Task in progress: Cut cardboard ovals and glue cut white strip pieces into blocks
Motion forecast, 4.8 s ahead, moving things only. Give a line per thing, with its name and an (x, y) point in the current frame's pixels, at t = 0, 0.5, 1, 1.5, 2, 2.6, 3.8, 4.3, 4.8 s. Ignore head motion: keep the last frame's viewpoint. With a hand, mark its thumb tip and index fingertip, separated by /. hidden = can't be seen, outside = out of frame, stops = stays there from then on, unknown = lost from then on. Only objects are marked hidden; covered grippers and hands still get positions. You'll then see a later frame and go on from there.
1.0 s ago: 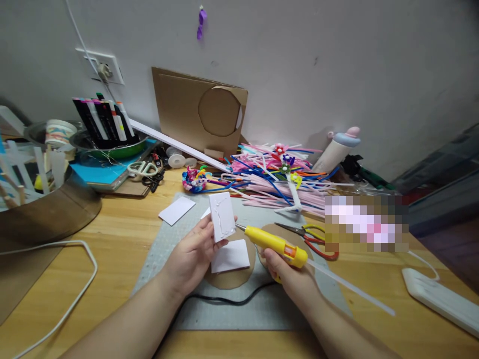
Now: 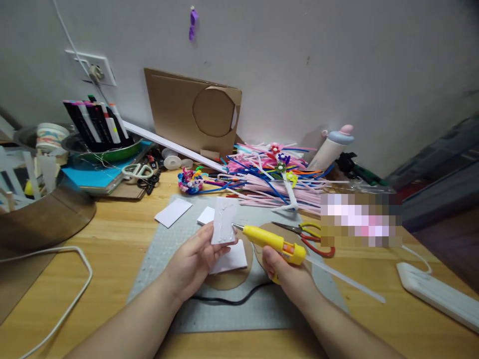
yellow hot glue gun: (275, 244) (278, 242) (277, 242) (277, 244) (274, 249) (271, 256) (276, 243) (273, 249) (270, 249)
white rectangular card piece: (225, 221) (228, 227) (229, 227) (229, 227) (231, 229) (227, 223) stops
left hand: (214, 226)/(229, 221) (219, 228)/(233, 223) (221, 229)/(234, 224) (222, 230)/(235, 226) (224, 232)/(237, 228) (218, 226)/(232, 222) stops
right hand: (263, 246)/(267, 261) (265, 243)/(269, 260) (265, 242)/(268, 255) (264, 245)/(262, 248) unknown

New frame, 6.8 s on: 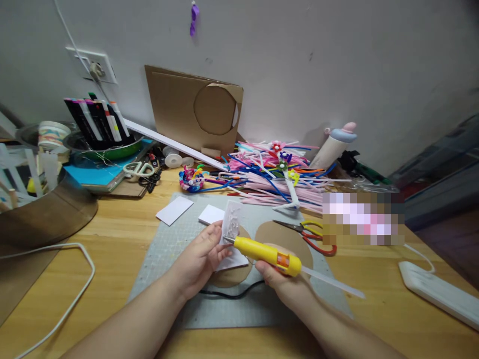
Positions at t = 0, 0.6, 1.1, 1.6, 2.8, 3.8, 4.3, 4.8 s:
yellow hot glue gun: (269, 255) (283, 234) (302, 257) stops
white rectangular card piece: (231, 223) (201, 204) (194, 204) (193, 204) (201, 207) (187, 201) (189, 202) (205, 209)
white rectangular card piece: (231, 258) (231, 258) (231, 258) (219, 257) (251, 247) (214, 269) (229, 345) (242, 271)
left hand: (224, 226)/(234, 221) (191, 210)/(202, 206) (185, 209)/(196, 204) (183, 208)/(195, 204) (195, 213)/(204, 204) (180, 207)/(190, 199) (182, 209)/(191, 202) (201, 215)/(208, 209)
right hand: (253, 259)/(256, 267) (277, 235)/(271, 239) (304, 250)/(305, 271) (230, 271)/(220, 257) (258, 232)/(241, 232) (222, 261)/(225, 245) (241, 326)/(227, 326) (258, 311)/(236, 252)

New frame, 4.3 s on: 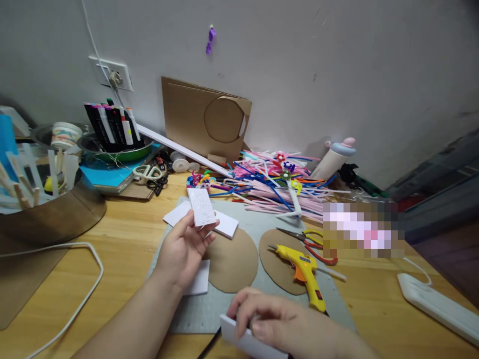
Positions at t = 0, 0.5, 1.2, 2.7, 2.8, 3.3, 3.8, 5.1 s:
white rectangular card piece: (201, 206) (216, 214) (225, 238) (236, 251) stops
white rectangular card piece: (251, 339) (255, 272) (247, 252) (241, 251) (241, 251) (242, 251) stops
left hand: (194, 213)/(203, 207) (212, 219)/(218, 214) (226, 257)/(228, 229) (237, 273)/(245, 242) (237, 273)/(245, 242) (235, 273)/(244, 244) (235, 275)/(242, 246) (233, 275)/(240, 244)
right hand: (255, 327)/(240, 327) (270, 313)/(244, 256) (244, 270)/(244, 232) (237, 272)/(237, 237) (237, 272)/(237, 237) (236, 273)/(235, 240) (236, 274)/(235, 241) (242, 273)/(241, 240)

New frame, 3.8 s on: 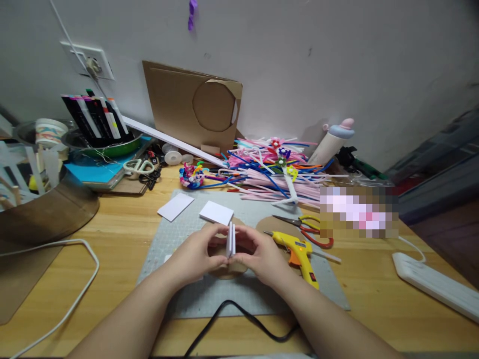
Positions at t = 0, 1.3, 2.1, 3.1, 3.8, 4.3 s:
white rectangular card piece: (229, 240) (227, 241) (225, 245) (229, 251) (227, 245) (229, 246)
white rectangular card piece: (234, 240) (236, 242) (240, 247) (235, 253) (232, 245) (232, 246)
left hand: (228, 263)/(236, 235) (226, 263)/(233, 233) (221, 255)/(230, 229) (227, 271)/(239, 244) (228, 268)/(237, 240) (229, 270)/(237, 240)
right hand: (228, 262)/(227, 230) (234, 261)/(233, 229) (241, 237)/(247, 232) (233, 237)/(225, 263) (229, 270)/(230, 236) (228, 266)/(228, 238)

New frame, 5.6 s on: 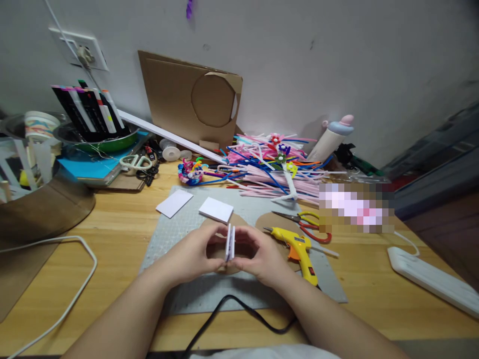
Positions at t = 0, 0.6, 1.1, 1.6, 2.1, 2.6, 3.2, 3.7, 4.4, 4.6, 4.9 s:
white rectangular card piece: (228, 243) (228, 242) (228, 243) (228, 242) (233, 238) (241, 230) (246, 230) (252, 241) (251, 247) (241, 247) (234, 244)
white rectangular card piece: (233, 243) (232, 242) (232, 243) (231, 242) (235, 236) (242, 228) (247, 229) (252, 239) (251, 245) (241, 247) (236, 244)
left hand: (228, 266)/(237, 237) (228, 265)/(237, 236) (232, 265)/(238, 238) (229, 265)/(236, 237) (229, 250)/(238, 237) (237, 256)/(227, 220) (235, 250)/(229, 222) (239, 268)/(238, 239) (243, 279)/(242, 235) (240, 269)/(241, 232) (236, 267)/(240, 238)
right hand: (227, 264)/(227, 235) (226, 263)/(227, 234) (226, 264)/(227, 235) (226, 264)/(227, 235) (243, 236)/(246, 230) (243, 239)/(243, 227) (248, 247)/(252, 225) (264, 251)/(259, 219) (257, 261)/(255, 224) (239, 266)/(244, 228) (231, 263)/(233, 230)

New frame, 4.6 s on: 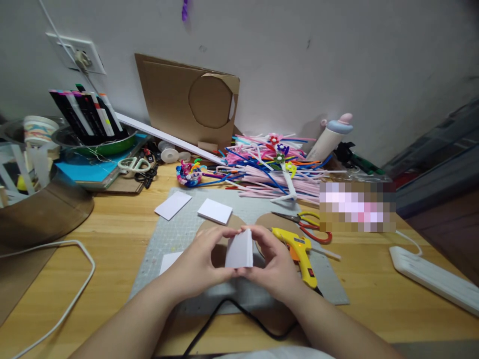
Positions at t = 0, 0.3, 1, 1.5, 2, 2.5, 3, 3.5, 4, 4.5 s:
white rectangular card piece: (239, 249) (232, 247) (233, 246) (239, 234) (235, 238) (238, 236) (240, 241) (242, 241) (248, 231) (252, 241)
white rectangular card piece: (239, 249) (235, 247) (236, 246) (240, 233) (236, 237) (239, 235) (241, 240) (243, 240) (248, 230) (252, 239)
left hand: (239, 272)/(240, 234) (235, 270)/(239, 240) (235, 271)/(239, 241) (226, 245)/(232, 240) (228, 236)/(234, 244) (230, 243)/(227, 233) (231, 246)/(228, 243) (231, 246)/(228, 248) (240, 253)/(236, 226) (240, 267)/(242, 239)
right hand: (237, 269)/(242, 230) (229, 266)/(231, 232) (230, 263)/(233, 230) (248, 239)/(252, 227) (244, 235)/(241, 236) (247, 235)/(244, 237) (245, 239)/(240, 245) (246, 238)/(242, 246) (242, 239)/(245, 234) (261, 253)/(252, 220)

